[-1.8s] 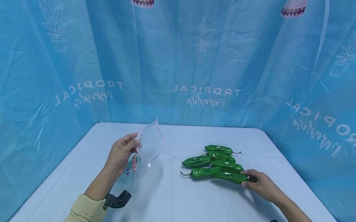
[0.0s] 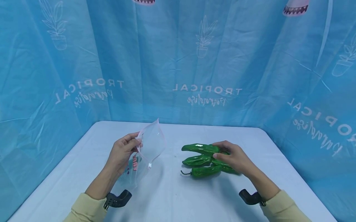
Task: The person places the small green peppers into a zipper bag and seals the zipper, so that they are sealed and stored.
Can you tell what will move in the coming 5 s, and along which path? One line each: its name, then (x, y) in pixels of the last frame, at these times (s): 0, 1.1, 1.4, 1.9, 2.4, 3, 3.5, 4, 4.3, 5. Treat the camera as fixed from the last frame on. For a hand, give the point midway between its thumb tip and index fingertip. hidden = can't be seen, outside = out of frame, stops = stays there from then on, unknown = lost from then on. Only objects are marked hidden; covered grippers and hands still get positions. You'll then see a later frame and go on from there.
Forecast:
green pepper: (202, 149) (179, 140) (174, 138) (168, 138) (163, 138) (160, 139) (156, 140) (154, 142) (146, 157) (128, 170)
right hand: (208, 150) (185, 139) (180, 138) (174, 137) (169, 137) (164, 137) (159, 138) (155, 138) (155, 138) (165, 139)

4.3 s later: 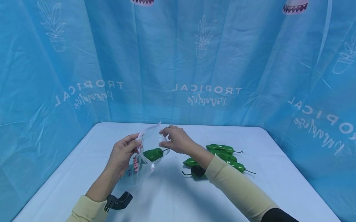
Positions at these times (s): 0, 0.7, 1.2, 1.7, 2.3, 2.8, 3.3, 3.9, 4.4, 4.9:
green pepper: (147, 158) (129, 172) stops
green pepper: (199, 174) (199, 174) (199, 174) (199, 174) (199, 174) (199, 174) (207, 174) stops
right hand: (156, 139) (166, 140) (178, 143) (191, 147) (201, 155) (205, 162) (206, 165) (208, 168) (210, 171) (210, 172)

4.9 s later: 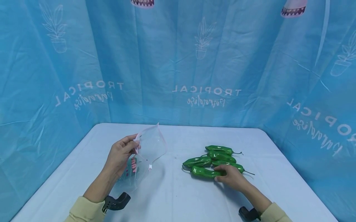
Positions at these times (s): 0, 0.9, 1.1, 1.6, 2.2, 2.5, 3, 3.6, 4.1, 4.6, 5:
green pepper: (206, 173) (207, 170) (206, 168) (203, 163) (199, 158) (194, 153) (183, 147) (174, 144) (168, 143) (163, 144) (160, 145)
right hand: (210, 173) (211, 169) (209, 166) (208, 162) (203, 156) (199, 152) (187, 146) (178, 141) (173, 141) (167, 140) (163, 140)

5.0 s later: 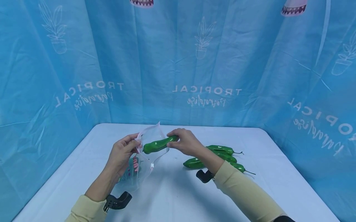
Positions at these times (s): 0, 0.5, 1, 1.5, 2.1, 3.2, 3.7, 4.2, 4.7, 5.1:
green pepper: (160, 145) (157, 145) (154, 146) (150, 159) stops
green pepper: (236, 167) (236, 167) (236, 167) (236, 167) (236, 167) (236, 167) (236, 167) (236, 167) (229, 167) (229, 168)
right hand: (163, 140) (157, 142) (151, 142) (159, 141) (176, 144) (211, 150) (224, 154) (230, 161) (233, 165) (233, 167)

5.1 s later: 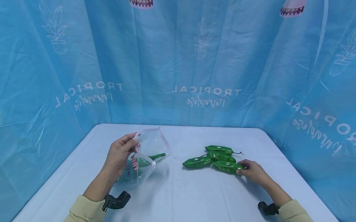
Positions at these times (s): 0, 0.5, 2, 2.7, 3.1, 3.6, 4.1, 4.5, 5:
green pepper: (228, 167) (227, 168) (205, 153) (188, 147) (179, 145) (170, 145) (164, 144) (159, 145) (156, 145)
right hand: (232, 167) (232, 168) (212, 154) (194, 146) (186, 144) (178, 144) (171, 143) (166, 142) (160, 142)

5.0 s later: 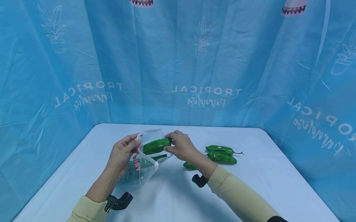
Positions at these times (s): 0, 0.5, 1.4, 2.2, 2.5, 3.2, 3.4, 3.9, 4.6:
green pepper: (157, 146) (155, 148) (150, 153) (146, 153) stops
green pepper: (191, 165) (191, 165) (191, 165) (191, 165) (191, 165) (198, 161) (196, 162) stops
left hand: (137, 137) (137, 137) (134, 133) stops
right hand: (161, 143) (156, 141) (174, 140) (195, 151) (198, 154) (202, 160) (202, 162) stops

